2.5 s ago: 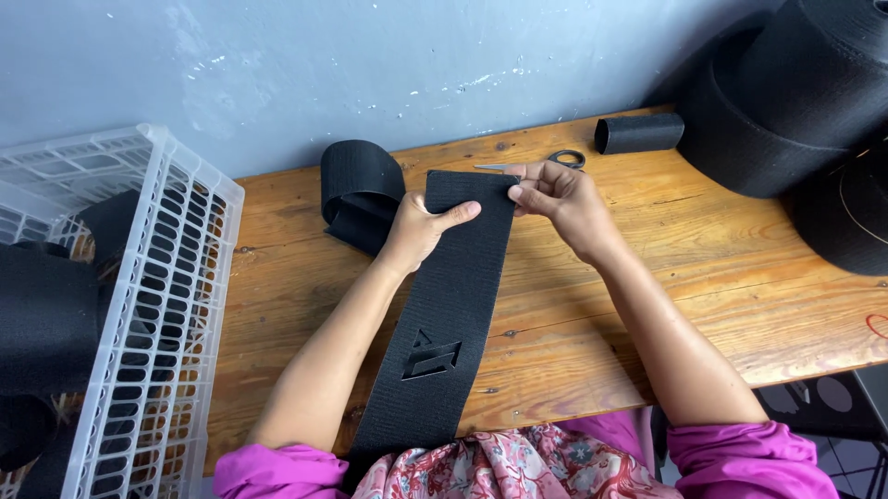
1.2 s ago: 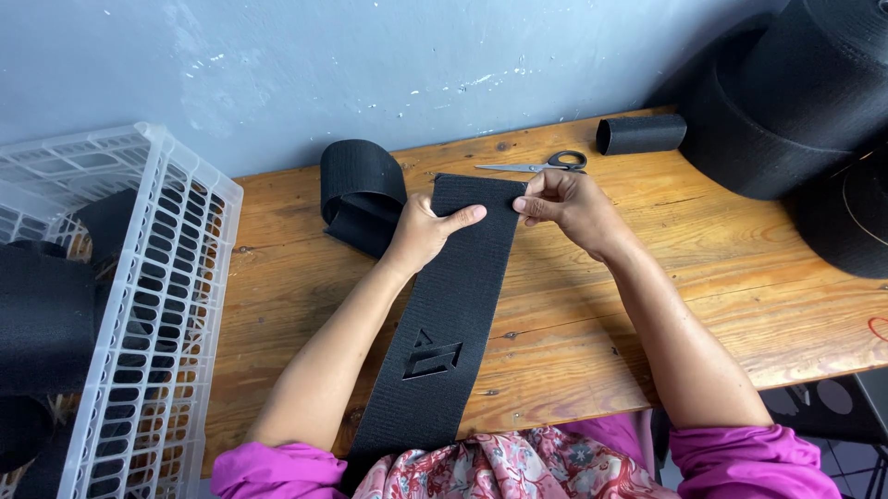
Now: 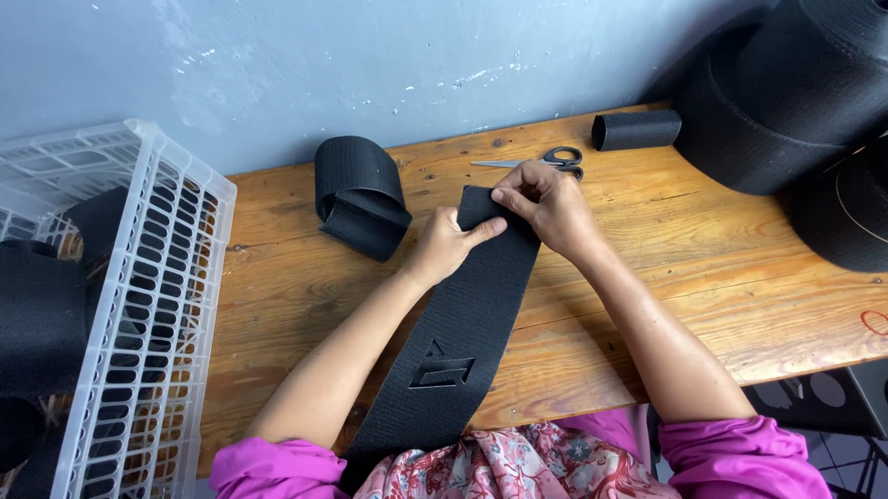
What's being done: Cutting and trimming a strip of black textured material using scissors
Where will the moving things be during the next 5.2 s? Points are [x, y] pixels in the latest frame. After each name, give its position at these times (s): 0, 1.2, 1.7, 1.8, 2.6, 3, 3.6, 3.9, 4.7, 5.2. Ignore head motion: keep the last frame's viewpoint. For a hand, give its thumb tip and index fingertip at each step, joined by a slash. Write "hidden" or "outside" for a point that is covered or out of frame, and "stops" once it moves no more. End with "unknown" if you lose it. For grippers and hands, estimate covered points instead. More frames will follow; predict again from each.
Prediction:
black textured strip with logo cutout: [458, 324] [452, 326] [445, 322] [444, 326] [443, 322] [442, 329] [449, 342] [448, 341] [444, 336] [433, 338]
left hand: [491, 225]/[491, 221] [480, 212]/[476, 233] [468, 199]/[467, 217] [472, 204]/[470, 212] [482, 209]/[479, 197] [498, 211]/[494, 190] [508, 220]/[505, 199] [503, 215]/[502, 195] [488, 220]/[487, 204] [483, 217]/[481, 199]
right hand: [499, 193]/[501, 192] [527, 166]/[524, 155] [520, 196]/[522, 202] [518, 196]/[520, 202] [512, 199]/[514, 177] [532, 197]/[530, 164] [549, 196]/[544, 173] [547, 192]/[542, 183] [577, 178]/[578, 165] [563, 178]/[571, 164]

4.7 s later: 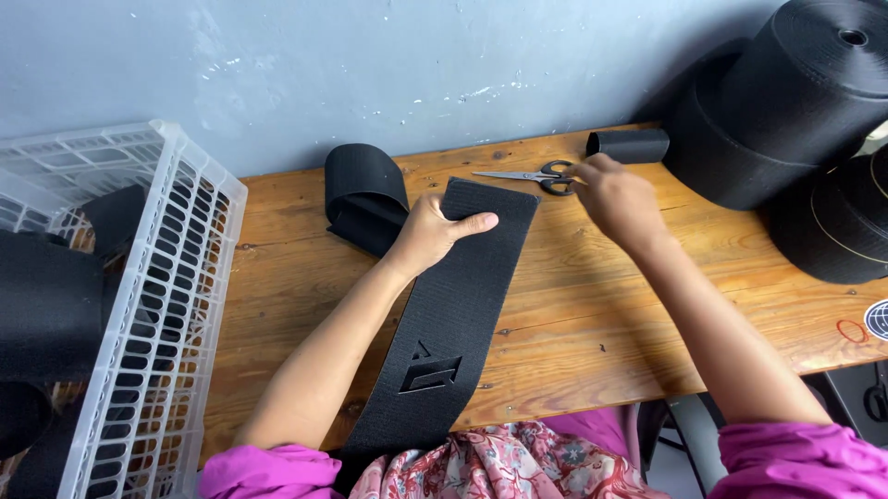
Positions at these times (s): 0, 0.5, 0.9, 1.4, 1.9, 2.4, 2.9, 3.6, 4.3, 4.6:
black textured strip with logo cutout: [447, 330] [437, 330] [433, 333] [438, 338] [437, 334] [445, 340] [443, 343] [449, 345] stops
black-handled scissors: [537, 176] [537, 167] [553, 180] [586, 204] [585, 229] [558, 249] [552, 245] [553, 248] stops
left hand: [491, 222]/[490, 208] [487, 217]/[485, 201] [483, 220]/[482, 202] [496, 227]/[494, 208] [496, 223]/[493, 203] [502, 231]/[500, 212] [495, 239]/[493, 221] [500, 237]/[497, 220] [507, 237]/[503, 219] [509, 239]/[506, 221]
right hand: [573, 186]/[574, 175] [559, 189]/[567, 175] [561, 216]/[553, 209] [536, 236]/[552, 214] [574, 264]/[560, 256] [557, 294]/[545, 293] [550, 289]/[538, 286] stops

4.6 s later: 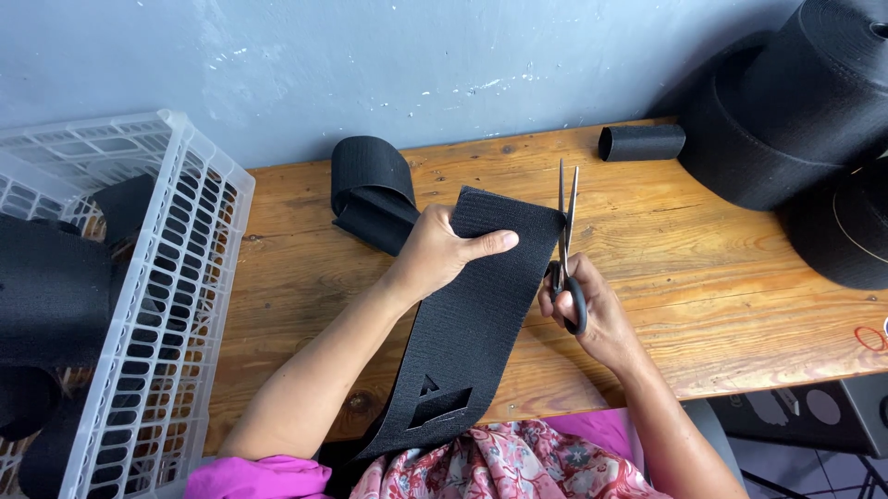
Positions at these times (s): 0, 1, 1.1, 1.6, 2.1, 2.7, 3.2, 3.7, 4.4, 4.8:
black-handled scissors: [565, 255] [571, 260] [572, 263] [577, 267] [588, 272] [591, 272] [588, 269] [589, 269] [575, 252] [555, 249]
right hand: [557, 294]/[548, 284] [557, 301]/[558, 292] [557, 303]/[561, 294] [566, 311]/[575, 303] [586, 316]/[600, 311] [591, 315]/[607, 313] [581, 314]/[595, 310] [587, 310]/[601, 310] [581, 271]/[601, 246] [559, 238]/[558, 227]

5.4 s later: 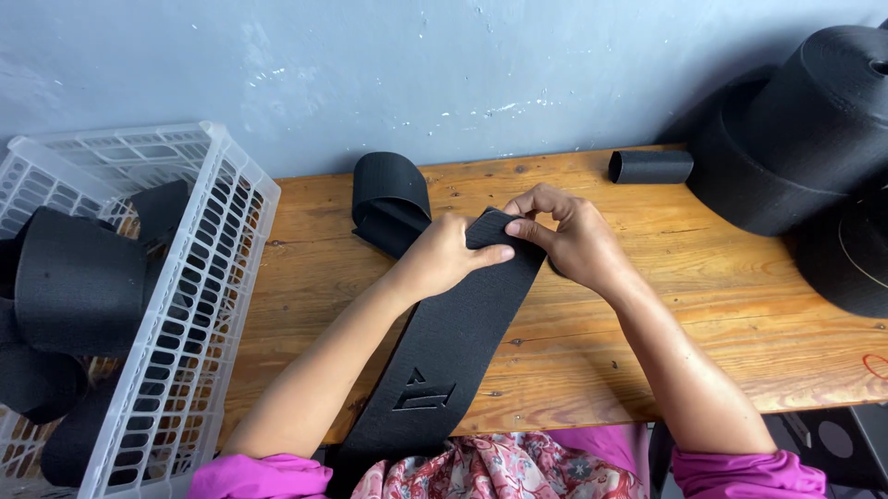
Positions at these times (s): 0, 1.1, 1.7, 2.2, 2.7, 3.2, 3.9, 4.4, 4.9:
black textured strip with logo cutout: [444, 349] [484, 259] [393, 163] [431, 166] [385, 179] [395, 187] [399, 193] [401, 192] [408, 191]
left hand: [512, 248]/[509, 242] [338, 316]/[332, 291] [278, 67]/[269, 24] [440, 96]/[421, 64] [486, 286]/[472, 277] [481, 296]/[461, 271] [478, 302]/[457, 274] [474, 304]/[461, 280] [474, 304]/[462, 280]
right hand: [508, 230]/[506, 219] [675, 186]/[684, 184] [494, 270]/[498, 270] [522, 278]/[528, 281] [497, 303]/[507, 306] [527, 296]/[512, 314] [514, 305]/[509, 306] [511, 308]/[507, 308] [512, 315]/[509, 315]

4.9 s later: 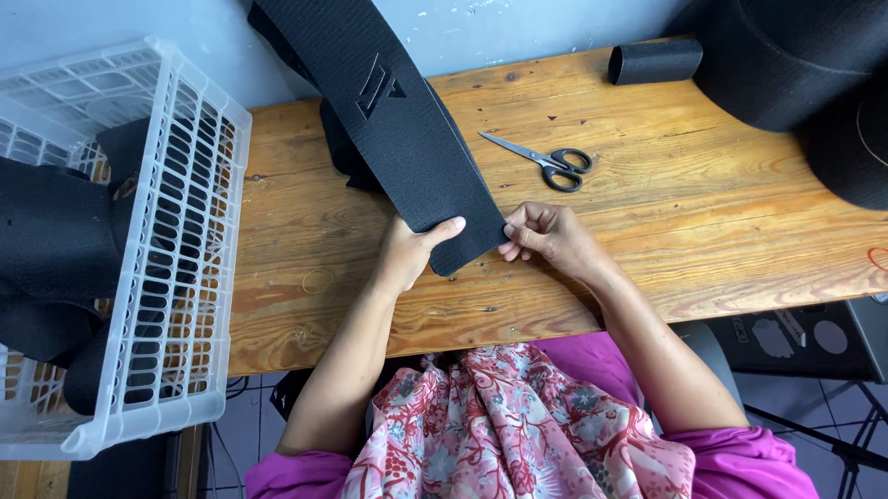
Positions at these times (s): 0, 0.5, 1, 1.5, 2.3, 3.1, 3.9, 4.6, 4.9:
black textured strip with logo cutout: [383, 103] [387, 102] [397, 99] [402, 104] [400, 110] [409, 110] [425, 110] stops
left hand: [462, 221]/[450, 198] [463, 224]/[452, 202] [467, 225]/[454, 203] [468, 235]/[455, 205] [467, 262]/[467, 222] [471, 271]/[472, 270] [469, 260]/[471, 275] stops
right hand: [503, 231]/[500, 231] [501, 240]/[500, 234] [501, 246]/[502, 235] [496, 253]/[498, 239] [486, 255]/[495, 249] [478, 267]/[486, 251] [484, 266]/[490, 253] [484, 253]/[492, 247] [484, 251]/[491, 245]

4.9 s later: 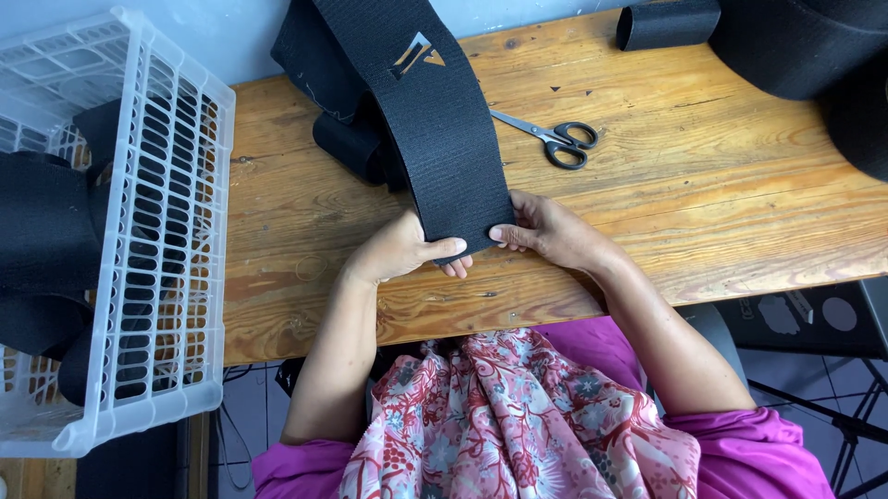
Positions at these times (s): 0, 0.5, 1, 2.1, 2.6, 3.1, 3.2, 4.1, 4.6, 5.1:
black textured strip with logo cutout: [419, 79] [413, 82] [417, 78] [402, 88] [401, 98] [388, 108] [387, 109] [385, 111] [384, 114] [382, 118]
left hand: [469, 247]/[471, 257] [474, 249]/[473, 257] [484, 226]/[479, 239] [488, 227]/[485, 234] [485, 229]/[485, 237] [485, 233]/[483, 237] [485, 234]/[482, 237] [486, 234]/[480, 240] [495, 239]/[490, 249] [490, 233]/[493, 245]
right hand: [484, 235]/[491, 228] [478, 230]/[485, 224] [482, 228]/[488, 219] [525, 211]/[518, 215] [517, 220]/[517, 214] stops

